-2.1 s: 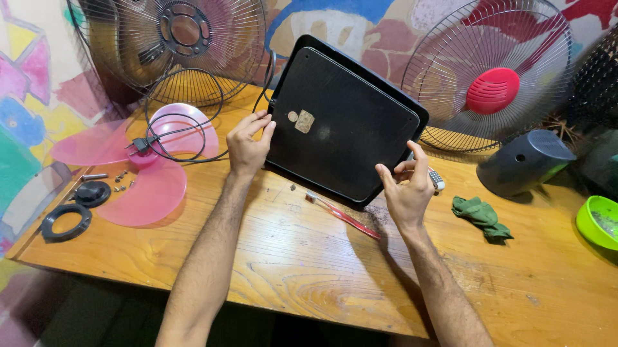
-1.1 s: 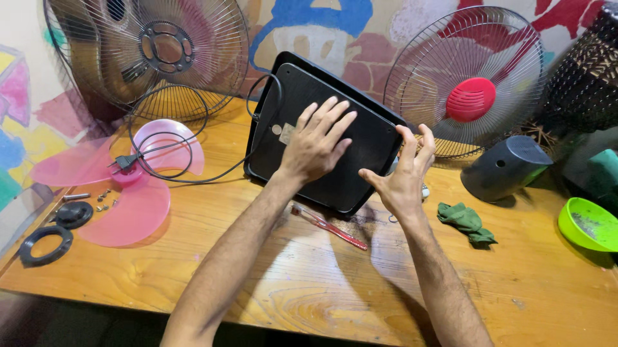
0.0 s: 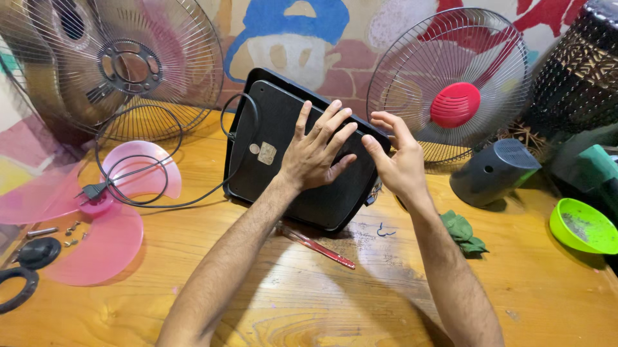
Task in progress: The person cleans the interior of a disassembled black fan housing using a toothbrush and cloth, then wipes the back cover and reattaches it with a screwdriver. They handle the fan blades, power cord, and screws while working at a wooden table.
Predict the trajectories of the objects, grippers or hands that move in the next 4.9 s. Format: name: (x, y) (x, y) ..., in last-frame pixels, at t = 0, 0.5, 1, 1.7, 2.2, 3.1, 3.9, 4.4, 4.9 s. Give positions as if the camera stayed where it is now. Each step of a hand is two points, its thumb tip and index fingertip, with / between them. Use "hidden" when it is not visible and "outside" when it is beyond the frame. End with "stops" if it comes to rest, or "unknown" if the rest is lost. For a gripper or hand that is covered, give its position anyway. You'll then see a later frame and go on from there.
black fan base housing with cover: (307, 151) (299, 152) (300, 156) (296, 157) (298, 156) (301, 158) (295, 158) stops
left hand: (355, 155)/(353, 123) (353, 156)/(350, 121) (298, 119)/(267, 86) (286, 110)/(243, 82) (264, 104)/(246, 82) (253, 98)/(250, 89) (234, 137)/(233, 102) (251, 143)/(236, 89) (301, 153)/(293, 84)
right hand: (364, 141)/(374, 116) (359, 136)/(364, 116) (316, 119)/(324, 92) (307, 116)/(311, 87) (284, 106)/(292, 76) (262, 86)/(270, 69) (252, 110)/(264, 69) (254, 112)/(265, 69) (309, 134)/(319, 99)

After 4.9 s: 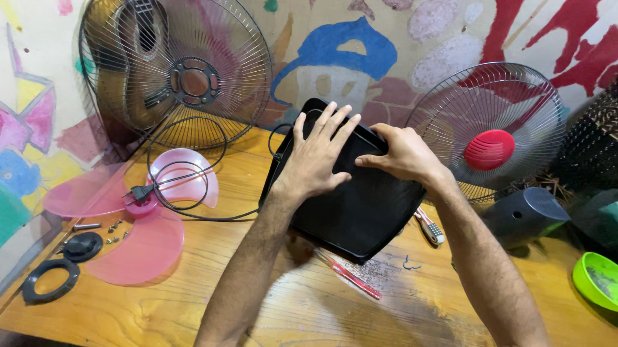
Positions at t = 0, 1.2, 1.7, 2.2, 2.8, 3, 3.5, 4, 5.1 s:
left hand: (348, 179)/(356, 115) (334, 190)/(359, 120) (342, 207)/(359, 175) (321, 221)/(319, 219) (217, 206)/(200, 216) (172, 206)/(158, 216) (70, 215)/(59, 235) (67, 214)/(61, 234) (63, 220)/(61, 230)
right hand: (358, 163)/(370, 130) (362, 179)/(381, 129) (370, 179)/(388, 133) (365, 217)/(356, 204) (260, 228)/(256, 224) (219, 224)/(213, 223) (142, 234)/(135, 229) (108, 233)/(102, 223) (92, 221)/(97, 217)

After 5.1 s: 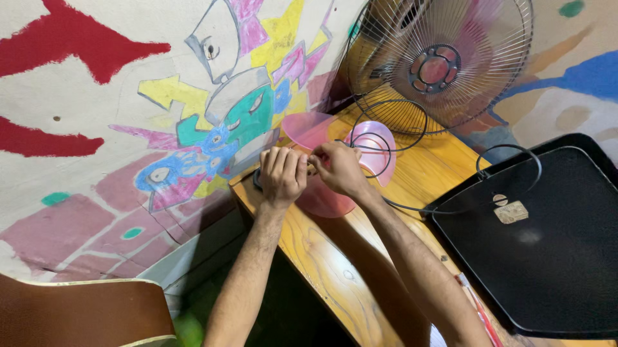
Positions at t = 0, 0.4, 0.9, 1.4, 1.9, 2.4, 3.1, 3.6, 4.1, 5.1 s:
small screw: (311, 162) (331, 166) (384, 189) (464, 220) (533, 282) outside hidden hidden hidden hidden
left hand: (306, 152)/(300, 157) (332, 171)/(331, 164) (392, 200)/(387, 197) (468, 231)/(467, 220) (548, 297)/(538, 290) outside outside outside outside outside
right hand: (313, 159)/(315, 158) (333, 167)/(335, 163) (394, 194)/(388, 188) (487, 273)/(485, 261) (597, 334)/(602, 321) outside outside outside outside outside

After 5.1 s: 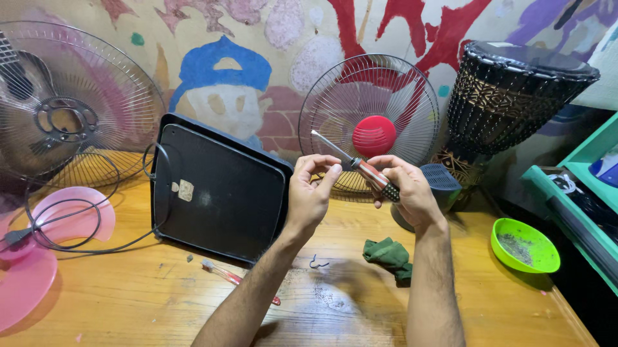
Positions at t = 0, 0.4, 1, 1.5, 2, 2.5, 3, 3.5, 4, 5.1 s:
red, white and black screwdriver handle: (378, 181) (359, 188) (354, 202) (381, 208) (386, 223) (385, 222) (385, 215) (370, 213) (379, 206) (380, 171)
metal screwdriver shaft: (331, 146) (312, 147) (314, 153) (345, 158) (351, 186) (351, 187) (351, 175) (338, 173) (297, 151) (328, 183)
left hand: (338, 167)/(337, 163) (319, 162)/(325, 157) (318, 164)/(328, 160) (340, 191)/(342, 187) (341, 231)/(343, 232) (336, 236)/(338, 238) (349, 209)/(350, 200) (345, 184)/(351, 182) (298, 155)/(308, 152) (327, 183)/(326, 183)
right hand: (385, 170)/(370, 164) (356, 176)/(345, 172) (342, 193)/(334, 176) (363, 190)/(358, 187) (370, 214)/(371, 208) (369, 216)/(370, 207) (368, 206)/(370, 195) (357, 208)/(351, 191) (366, 199)/(363, 181) (356, 182)/(342, 172)

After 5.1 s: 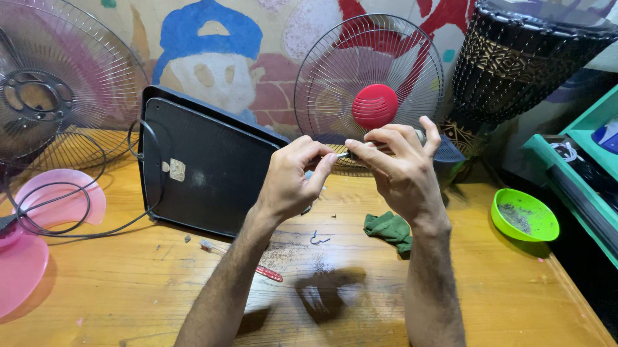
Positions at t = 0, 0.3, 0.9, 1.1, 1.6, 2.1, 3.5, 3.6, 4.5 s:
black fan base housing with cover: (212, 166) (212, 166) (212, 166) (212, 166) (212, 166) (212, 166) (212, 166) (212, 166) (222, 180)
red, white and black screwdriver handle: (394, 143) (382, 153) (401, 160) (405, 164) (405, 179) (399, 174) (255, 162) (247, 152) (218, 127)
metal screwdriver shaft: (333, 157) (335, 162) (350, 140) (367, 128) (371, 140) (374, 132) (208, 111) (199, 104) (172, 86)
small screw: (333, 216) (333, 216) (333, 216) (333, 216) hidden hidden (178, 128) (171, 124) (167, 112)
left hand: (333, 157)/(331, 157) (337, 162)/(333, 163) (346, 156)/(331, 126) (357, 176)/(349, 158) (340, 211)/(340, 206) (349, 220)/(350, 205) (173, 128)/(169, 122) (166, 124)/(162, 117) (168, 115)/(155, 104)
right hand: (364, 156)/(350, 144) (362, 164)/(349, 150) (376, 161)/(371, 137) (386, 160)/(384, 140) (386, 172)/(383, 153) (385, 164)/(384, 145) (222, 150)/(224, 138) (215, 141)/(218, 128) (192, 121)/(195, 106)

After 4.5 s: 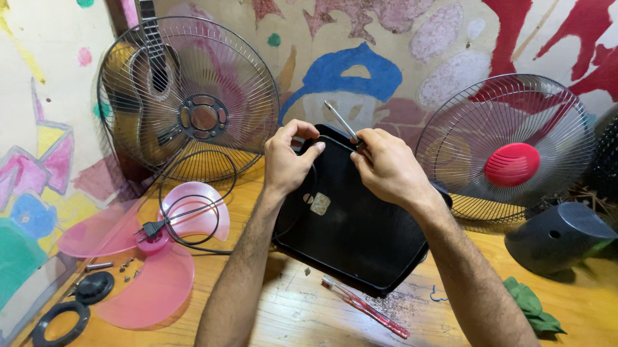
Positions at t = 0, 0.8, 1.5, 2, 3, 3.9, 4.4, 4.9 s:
red, white and black screwdriver handle: (378, 165) (362, 167) (353, 158) (351, 157) (352, 159) (345, 163) (354, 171) (355, 172)
metal screwdriver shaft: (341, 120) (326, 123) (306, 133) (305, 131) (311, 127) (306, 128) (304, 134) (298, 137)
right hand: (353, 156)/(356, 142) (338, 156)/(344, 148) (326, 149)/(326, 141) (327, 149)/(328, 143) (328, 148)/(335, 146) (320, 145)/(334, 152) (324, 152)/(333, 153) (328, 153)/(331, 155)

